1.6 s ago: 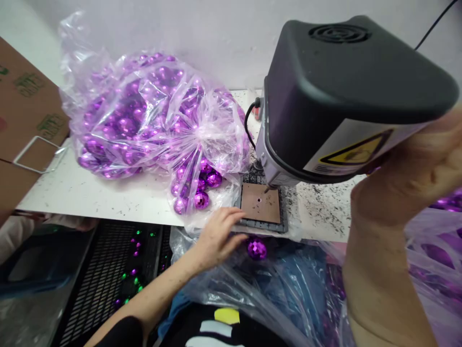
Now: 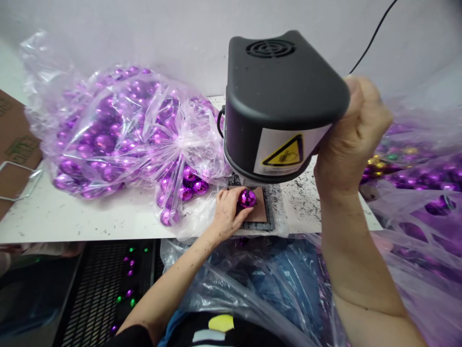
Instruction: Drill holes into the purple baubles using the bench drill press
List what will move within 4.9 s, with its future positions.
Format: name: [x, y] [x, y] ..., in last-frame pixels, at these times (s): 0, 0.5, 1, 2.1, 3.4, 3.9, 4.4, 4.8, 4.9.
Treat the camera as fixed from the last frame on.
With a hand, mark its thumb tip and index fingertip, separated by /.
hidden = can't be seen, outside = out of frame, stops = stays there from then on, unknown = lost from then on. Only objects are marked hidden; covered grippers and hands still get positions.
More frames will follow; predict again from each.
drill press lever with red knob: hidden hidden [325, 206] [306, 208] hidden hidden hidden hidden hidden
purple faceted bauble: [200, 187] [200, 187] [200, 187] [200, 187] hidden [239, 198] [247, 200] stops
right hand: [362, 77]/[337, 122] [366, 93]/[328, 126] [308, 196]/[306, 190] [301, 207]/[292, 195] [362, 74]/[319, 119] [358, 78]/[323, 118] [361, 75]/[324, 120] [364, 76]/[322, 120] [360, 91]/[323, 128]

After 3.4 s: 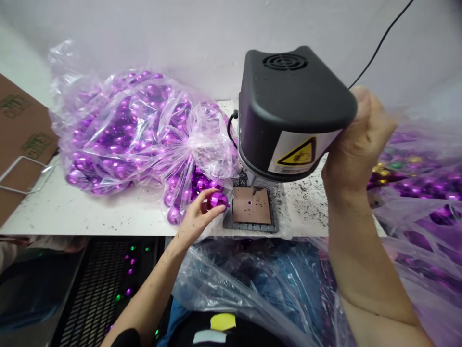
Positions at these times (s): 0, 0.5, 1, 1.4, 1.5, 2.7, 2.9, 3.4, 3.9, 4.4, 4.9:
drill press lever with red knob: hidden hidden hidden hidden hidden [321, 212] [315, 209] [347, 163] [370, 135] [362, 115] [362, 115]
purple faceted bauble: hidden [244, 199] [252, 201] [253, 200] [253, 200] [253, 200] [254, 200] [253, 200] [253, 271] hidden hidden
purple faceted bauble: hidden [199, 205] [199, 205] [199, 205] [199, 205] [199, 205] [199, 205] [199, 205] [201, 208] [224, 206] [242, 197]
right hand: [370, 86]/[328, 125] [367, 89]/[332, 124] [369, 86]/[333, 125] [372, 88]/[330, 126] [368, 100]/[332, 133] [310, 204]/[301, 198] [305, 207]/[297, 201] [355, 153]/[330, 153] [368, 114]/[334, 132] [357, 91]/[331, 124] [357, 89]/[332, 123]

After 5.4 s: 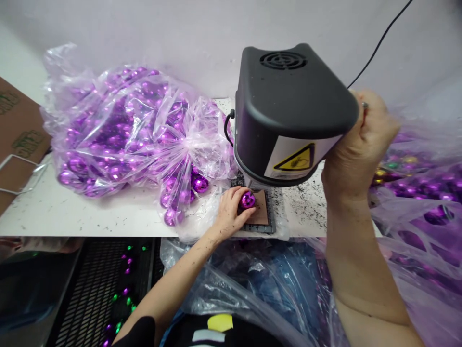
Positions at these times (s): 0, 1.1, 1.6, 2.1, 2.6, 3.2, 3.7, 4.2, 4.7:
drill press lever with red knob: [361, 118] [334, 216] [319, 218] [307, 219] [371, 132] [358, 115] [354, 116] stops
purple faceted bauble: [247, 200] [250, 201] [249, 202] [250, 201] [250, 201] [241, 252] hidden hidden hidden
purple faceted bauble: [199, 183] [199, 183] [199, 183] [199, 183] [199, 183] [199, 181] [224, 205] [240, 202] [249, 201]
left hand: [254, 208]/[250, 191] [257, 207]/[250, 192] [257, 207]/[250, 192] [258, 207]/[250, 193] [257, 208]/[249, 192] [211, 202]/[215, 193] [224, 207]/[224, 194] [244, 201]/[243, 192] [256, 203]/[249, 193]
right hand: [354, 90]/[330, 125] [308, 200]/[308, 200] unknown

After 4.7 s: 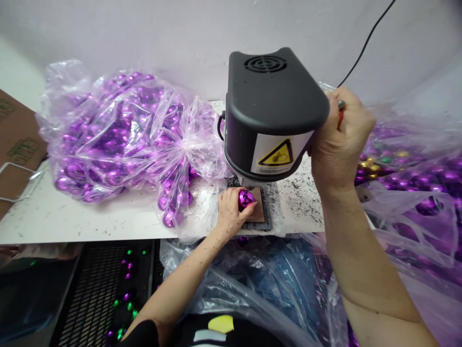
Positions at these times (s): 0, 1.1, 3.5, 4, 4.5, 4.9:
drill press lever with red knob: [339, 116] [336, 119] [329, 115] [329, 115] [329, 115] [338, 121]
right hand: [336, 87]/[317, 121] [356, 108]/[323, 123] unknown

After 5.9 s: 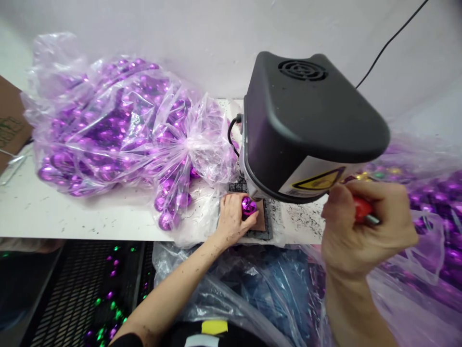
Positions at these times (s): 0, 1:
drill press lever with red knob: [359, 208] [324, 228]
right hand: [330, 190]/[335, 195] [303, 212]/[312, 206]

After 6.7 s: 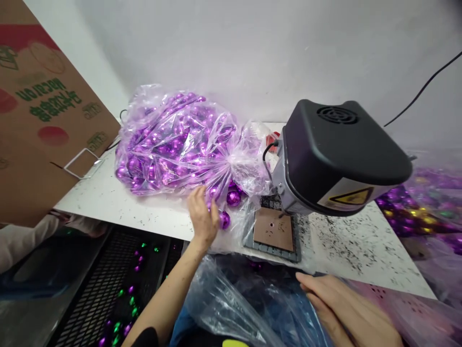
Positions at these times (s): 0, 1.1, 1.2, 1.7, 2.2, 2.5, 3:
purple faceted bauble: [234, 198] [237, 198] [239, 206] [262, 226] [266, 219] [265, 214] [275, 222]
left hand: [216, 200]/[214, 189] [241, 206]/[243, 192] [241, 211]/[244, 194] [272, 238]/[266, 217] [272, 222]/[267, 209] [268, 215]/[265, 208] [281, 228]/[277, 213]
right hand: [313, 299]/[298, 278] [311, 290]/[296, 270] [316, 286]/[302, 268] [320, 281]/[306, 266] [319, 269]/[307, 259] [320, 269]/[309, 261] [337, 259]/[325, 246]

